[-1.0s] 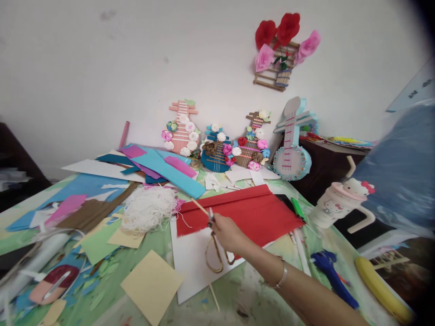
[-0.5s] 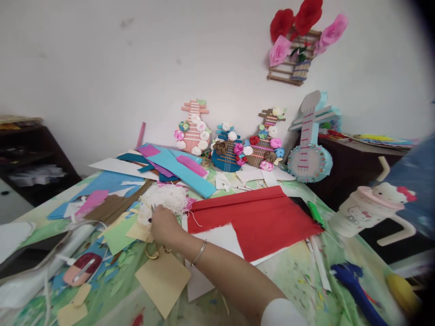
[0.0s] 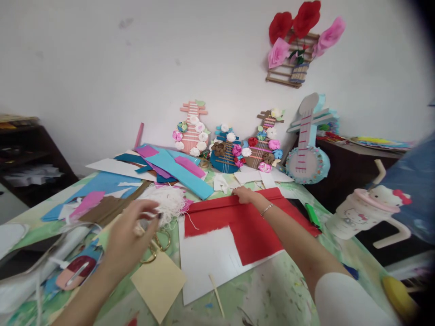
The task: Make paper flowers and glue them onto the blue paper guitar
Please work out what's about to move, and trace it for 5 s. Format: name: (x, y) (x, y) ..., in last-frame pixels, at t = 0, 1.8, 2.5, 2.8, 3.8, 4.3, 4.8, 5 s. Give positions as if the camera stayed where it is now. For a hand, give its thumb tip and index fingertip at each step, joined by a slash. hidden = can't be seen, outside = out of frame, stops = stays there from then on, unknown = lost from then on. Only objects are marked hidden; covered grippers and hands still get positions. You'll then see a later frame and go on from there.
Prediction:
red crepe paper sheet: (246, 220) (250, 218) (254, 219) (249, 195) (258, 196) (259, 205) (259, 213) (257, 202)
left hand: (169, 213)/(171, 203) (197, 207)/(200, 211) (196, 207)/(200, 209) (191, 157)/(186, 156) (185, 134)/(179, 128) unknown
right hand: (240, 199)/(231, 195) (266, 198)/(256, 196) (276, 193)/(269, 194) (290, 161)/(284, 162) (305, 138)/(299, 139) unknown

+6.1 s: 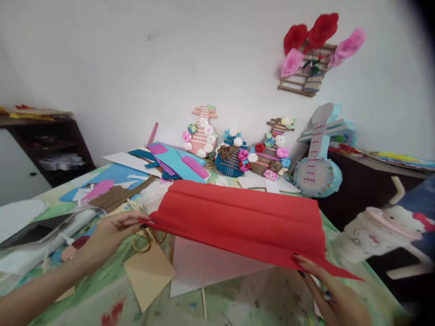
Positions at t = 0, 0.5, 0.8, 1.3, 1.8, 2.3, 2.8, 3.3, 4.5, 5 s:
red crepe paper sheet: (239, 220) (223, 246) (223, 242) (220, 247) (223, 249) (227, 243) (227, 229) (231, 217) (250, 267) (255, 283)
left hand: (146, 222)/(148, 218) (148, 238)/(148, 238) (167, 225)/(164, 218) (164, 232)/(164, 222) (169, 233)/(169, 223) (224, 287)/(224, 276) (227, 270)/(229, 259) (242, 265)/(239, 235) (222, 257)/(225, 258) (237, 245)/(235, 237)
right hand: (306, 278)/(297, 261) (297, 273)/(292, 271) (280, 250)/(276, 245) (293, 261)/(287, 253) (287, 258)/(285, 255) (256, 221)/(253, 211) (260, 197)/(259, 195) (262, 191)/(262, 190) (305, 295)/(290, 294) outside

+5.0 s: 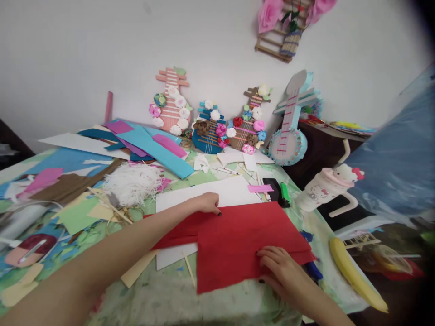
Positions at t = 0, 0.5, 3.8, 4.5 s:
red crepe paper sheet: (235, 240) (212, 210) (161, 139) (170, 145)
pale pink crepe paper sheet: hidden hidden (119, 135) (129, 109)
dark teal crepe paper: (102, 136) (102, 136) (121, 124) (111, 68)
light blue crepe paper: (160, 152) (160, 152) (160, 133) (175, 160)
left hand: (218, 214)/(216, 208) (220, 195)/(221, 193) (99, 97)/(98, 100) (107, 70)/(100, 82)
right hand: (263, 271)/(259, 269) (238, 220)/(236, 208) (172, 155)/(161, 149) (166, 150)/(170, 151)

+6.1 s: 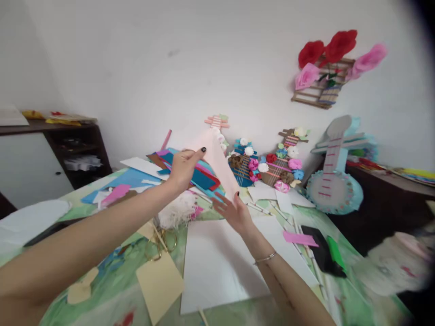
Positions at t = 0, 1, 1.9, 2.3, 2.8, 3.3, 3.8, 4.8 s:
pale pink crepe paper sheet: (217, 163) (246, 235) (236, 241) (236, 244) (240, 260) (240, 254) (235, 263) (246, 263)
right hand: (232, 193)/(223, 194) (316, 248)/(310, 240) (260, 231)/(254, 230) (282, 255)/(279, 259) (273, 273)/(265, 252) (270, 268)/(267, 244) (278, 269)/(269, 244) outside

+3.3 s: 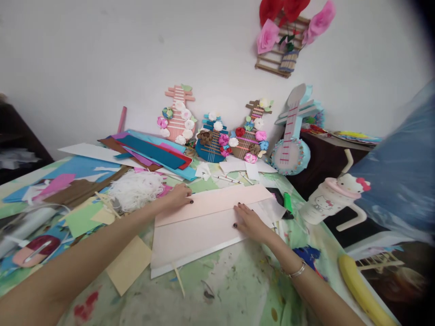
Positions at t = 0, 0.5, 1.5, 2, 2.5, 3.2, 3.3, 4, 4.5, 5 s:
pale pink crepe paper sheet: (212, 220) (207, 228) (214, 225) (213, 226) (217, 223) stops
pale yellow rectangular card: (129, 264) (129, 264) (129, 264) (129, 264) (133, 261) (131, 263) (128, 269) (175, 256) (177, 265) (177, 265)
bundle of white string: (137, 189) (137, 189) (137, 189) (137, 189) (137, 189) (137, 189) (137, 189) (137, 189) (137, 189) (124, 183)
bright pink paper scrap: (165, 190) (165, 190) (165, 190) (165, 190) (165, 190) (165, 190) (165, 190) (165, 190) (165, 190) (156, 179)
left hand: (191, 200)/(188, 200) (191, 205)/(186, 207) (188, 202)/(185, 203) (187, 201)/(186, 200) (126, 246)/(124, 238) (113, 254)/(108, 243) (108, 256)/(106, 245) (167, 232)/(166, 228) (157, 217)/(161, 215) (144, 188)/(148, 184)
right hand: (236, 224)/(235, 207) (243, 224)/(236, 207) (193, 297)/(172, 295) (193, 307)/(183, 298) (197, 281)/(187, 257) (198, 276)/(188, 259) (197, 276)/(188, 259) (199, 268)/(186, 262) (202, 268)/(195, 270) (202, 268)/(193, 267)

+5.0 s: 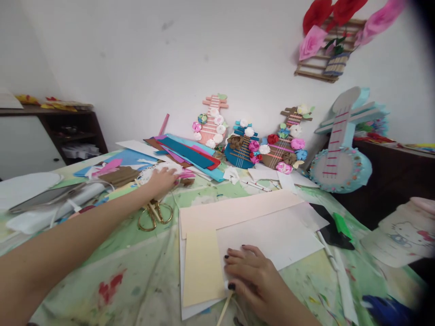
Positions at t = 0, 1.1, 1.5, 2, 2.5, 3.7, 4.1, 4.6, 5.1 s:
pale pink crepe paper sheet: (248, 231) (248, 231) (253, 230) (249, 230) (245, 221) (241, 219) stops
green utility knife: (342, 225) (342, 225) (342, 225) (342, 225) (342, 225) (342, 225) (342, 225) (332, 212) (322, 197)
bundle of white string: (160, 172) (148, 171) (153, 173) stops
bright pink paper scrap: (186, 175) (176, 161) (180, 164) stops
left hand: (175, 181)/(179, 178) (179, 176)/(182, 178) (231, 229)/(227, 219) (219, 198)/(219, 200) (215, 192)/(213, 181) (222, 243)/(230, 226) (184, 288)/(223, 245) (183, 277)/(218, 237) (192, 297)/(228, 249)
right hand: (233, 282)/(221, 278) (232, 288)/(221, 279) (231, 289)/(223, 280) (231, 293)/(227, 290) (234, 294)/(226, 289) (236, 283)/(227, 283) (283, 228)/(279, 218) unknown

